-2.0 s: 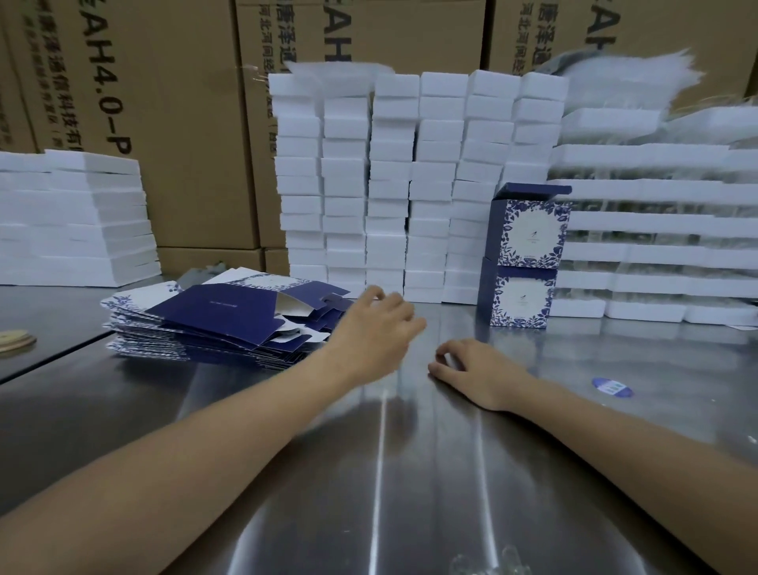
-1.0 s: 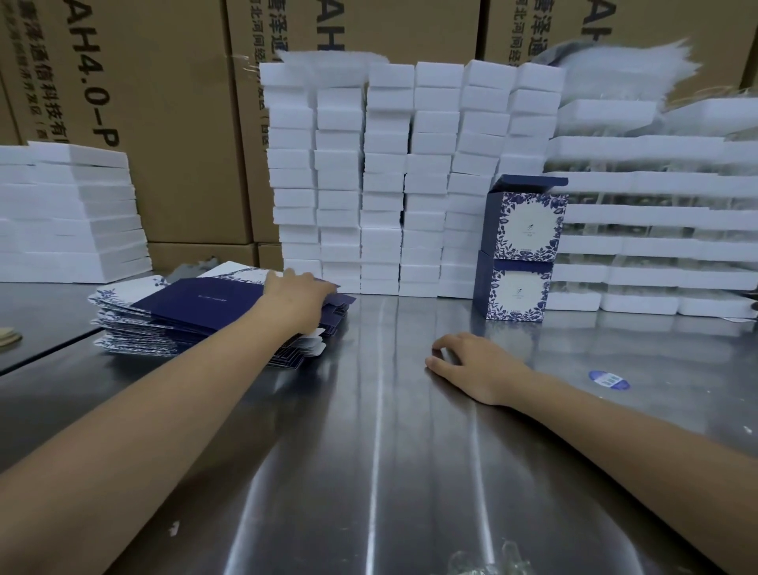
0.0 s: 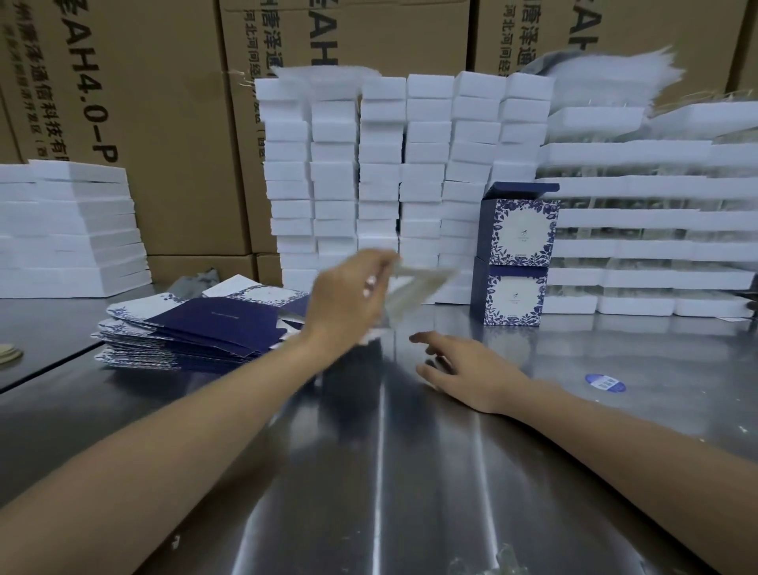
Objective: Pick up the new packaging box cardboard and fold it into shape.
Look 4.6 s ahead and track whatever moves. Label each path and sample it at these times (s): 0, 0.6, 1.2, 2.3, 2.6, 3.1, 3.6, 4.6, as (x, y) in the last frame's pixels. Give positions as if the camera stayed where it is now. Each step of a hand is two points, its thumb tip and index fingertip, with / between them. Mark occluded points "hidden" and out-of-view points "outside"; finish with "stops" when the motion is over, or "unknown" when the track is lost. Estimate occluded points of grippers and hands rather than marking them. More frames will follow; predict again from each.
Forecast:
blue and white floral packaging box: (377, 296) (414, 307) (436, 317) (437, 326) (437, 327) (438, 321) (432, 309) (417, 312)
left hand: (384, 268)/(391, 261) (448, 352)/(457, 346) (385, 309)/(399, 283) (396, 354)/(402, 322) (397, 356)/(403, 323) (395, 358)/(401, 323) (409, 368)/(417, 323) (381, 374)/(422, 341)
right hand: (419, 365)/(414, 342) (458, 356)/(446, 347) (492, 325)/(474, 290) (498, 358)/(462, 319) (494, 360)/(463, 321) (494, 368)/(462, 328) (485, 369)/(467, 334) (482, 384)/(463, 357)

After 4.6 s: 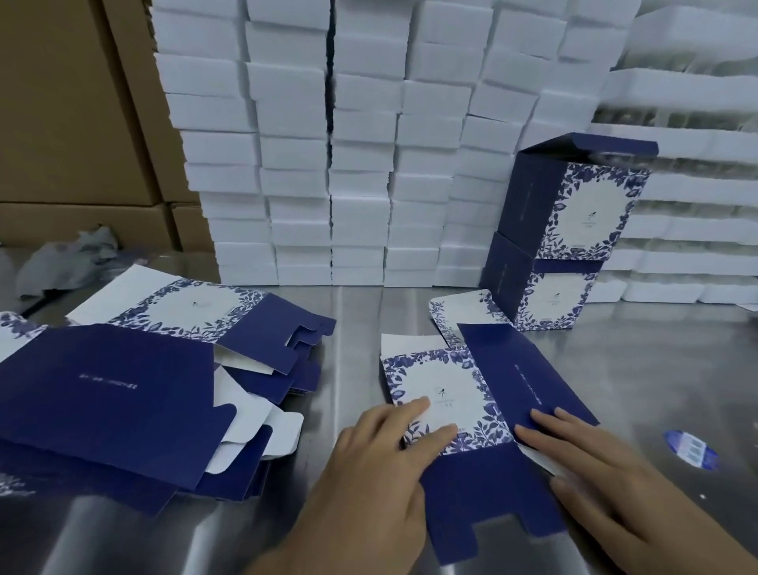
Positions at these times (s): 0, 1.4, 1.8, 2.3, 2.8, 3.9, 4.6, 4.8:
blue and white floral packaging box: (476, 397) (489, 415) (490, 415) (480, 406) (517, 379) (573, 398) (545, 388) (564, 405)
left hand: (403, 474)/(459, 406) (451, 472)/(458, 425) (452, 471)/(459, 428) (430, 437)/(438, 417) (443, 423)/(364, 325) (512, 437)/(534, 423) (474, 434)/(431, 363) (539, 482)/(479, 372)
right hand: (555, 482)/(518, 427) (551, 470)/(516, 418) (539, 464)/(520, 423) (546, 435)/(538, 437) (588, 404)/(580, 388) (669, 454)/(579, 421) (621, 428)/(627, 364) (650, 427)/(607, 351)

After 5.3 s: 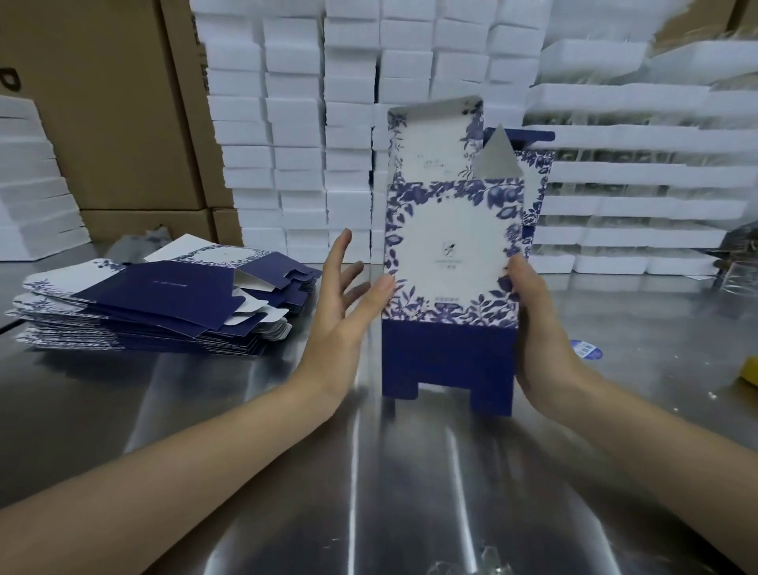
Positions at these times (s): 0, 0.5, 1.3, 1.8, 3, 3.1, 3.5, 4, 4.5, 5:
blue and white floral packaging box: (452, 255) (457, 281) (418, 277) (433, 284) (495, 217) (438, 235) (455, 252) (449, 261) (448, 262) (427, 264)
left hand: (392, 277)/(355, 225) (439, 330)/(399, 253) (398, 345)/(397, 278) (368, 300)/(385, 272) (456, 358)/(429, 280) (438, 338)/(444, 358) (408, 309)/(438, 362) (408, 315)/(424, 361) (396, 315)/(442, 331) (390, 310)/(438, 334)
right hand: (504, 261)/(458, 259) (511, 250)/(459, 274) (451, 354)/(473, 252) (485, 309)/(464, 281) (459, 304)/(433, 304) (433, 320)/(416, 335) (415, 328)/(412, 358) (418, 326)/(417, 359) (434, 324)/(430, 356) (432, 322)/(430, 357)

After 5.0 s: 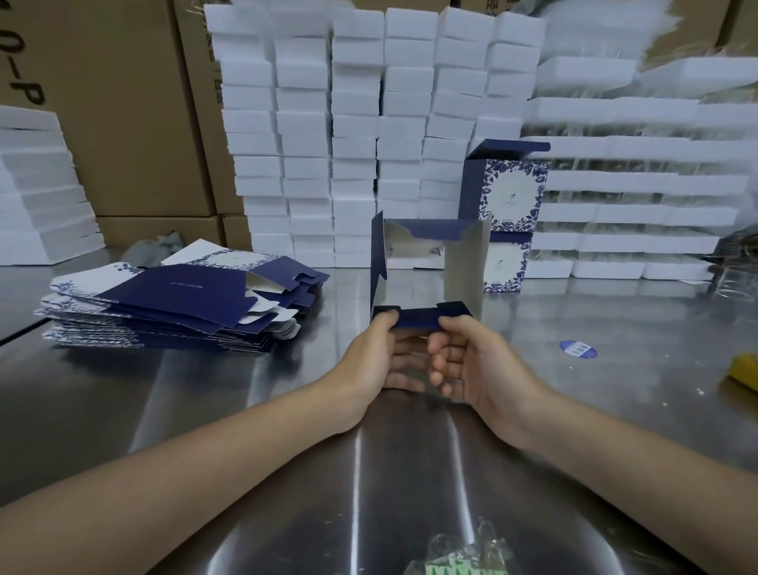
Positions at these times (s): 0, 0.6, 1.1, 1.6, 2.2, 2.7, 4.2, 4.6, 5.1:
blue and white floral packaging box: (429, 267) (428, 268) (430, 272) (424, 266) (407, 248) (385, 270) (411, 262) (406, 260) (412, 268)
left hand: (394, 310)/(439, 332) (405, 308)/(440, 334) (396, 309)/(437, 333) (386, 302)/(426, 322) (406, 303)/(436, 347) (385, 312)/(411, 326) (420, 334)/(432, 341) (403, 321)/(424, 337) (407, 323)/(421, 355)
right hand: (433, 320)/(431, 352) (440, 317)/(435, 353) (439, 323)/(438, 353) (434, 323)/(437, 350) (424, 321)/(422, 356) (432, 323)/(439, 315) (435, 331)/(452, 261) (427, 339)/(453, 251) (509, 246)/(487, 268)

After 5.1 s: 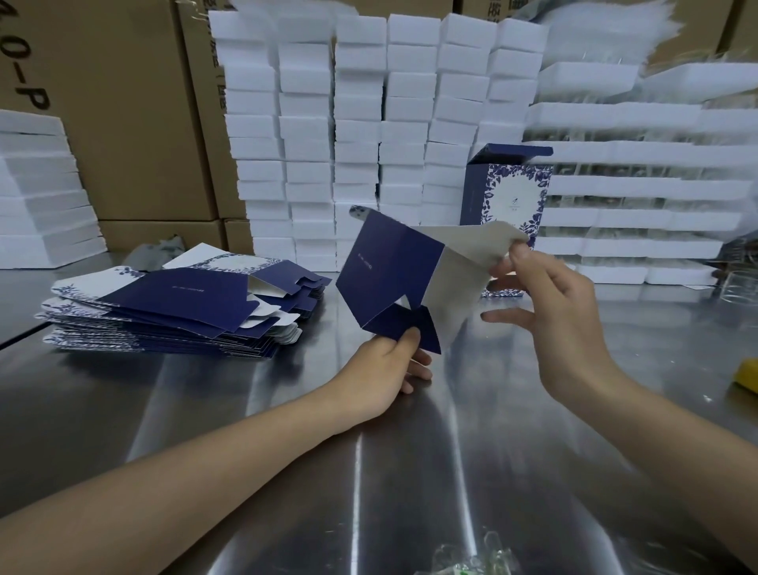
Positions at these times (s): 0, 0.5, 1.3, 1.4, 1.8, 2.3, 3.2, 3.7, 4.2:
blue and white floral packaging box: (415, 273) (438, 275) (454, 279) (456, 277) (449, 272) (415, 274) (440, 272) (440, 266) (435, 267)
left hand: (409, 327)/(424, 360) (418, 333)/(432, 355) (416, 322)/(434, 362) (412, 320)/(430, 366) (419, 328)/(428, 369) (398, 321)/(436, 334) (402, 317)/(439, 345) (406, 321)/(441, 352) (414, 321)/(443, 352)
right hand: (514, 250)/(491, 273) (483, 310)/(479, 309) (427, 327)/(436, 362) (423, 334)/(434, 366) (423, 337)/(432, 369) (444, 323)/(451, 352) (451, 314)/(436, 346) (438, 319)/(437, 350) (433, 323)/(431, 355)

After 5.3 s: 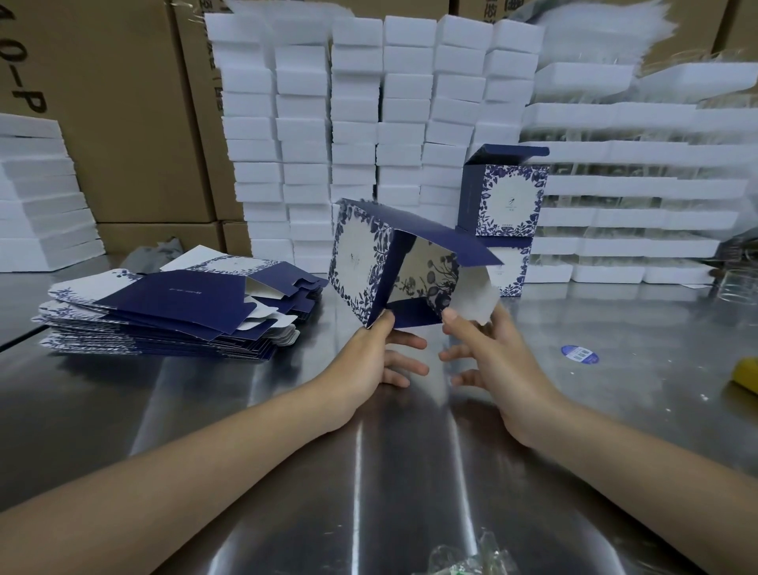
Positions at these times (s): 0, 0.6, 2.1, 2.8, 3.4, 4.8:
blue and white floral packaging box: (406, 263) (409, 268) (436, 269) (437, 266) (432, 269) (397, 273)
left hand: (388, 311)/(420, 335) (401, 325)/(425, 349) (423, 332)/(434, 364) (396, 316)/(434, 341) (404, 312)/(439, 342) (385, 315)/(419, 340)
right hand: (445, 308)/(453, 303) (468, 295)/(469, 295) (439, 317)/(432, 369) (436, 315)/(430, 361) (464, 302)/(445, 342) (455, 326)/(447, 297)

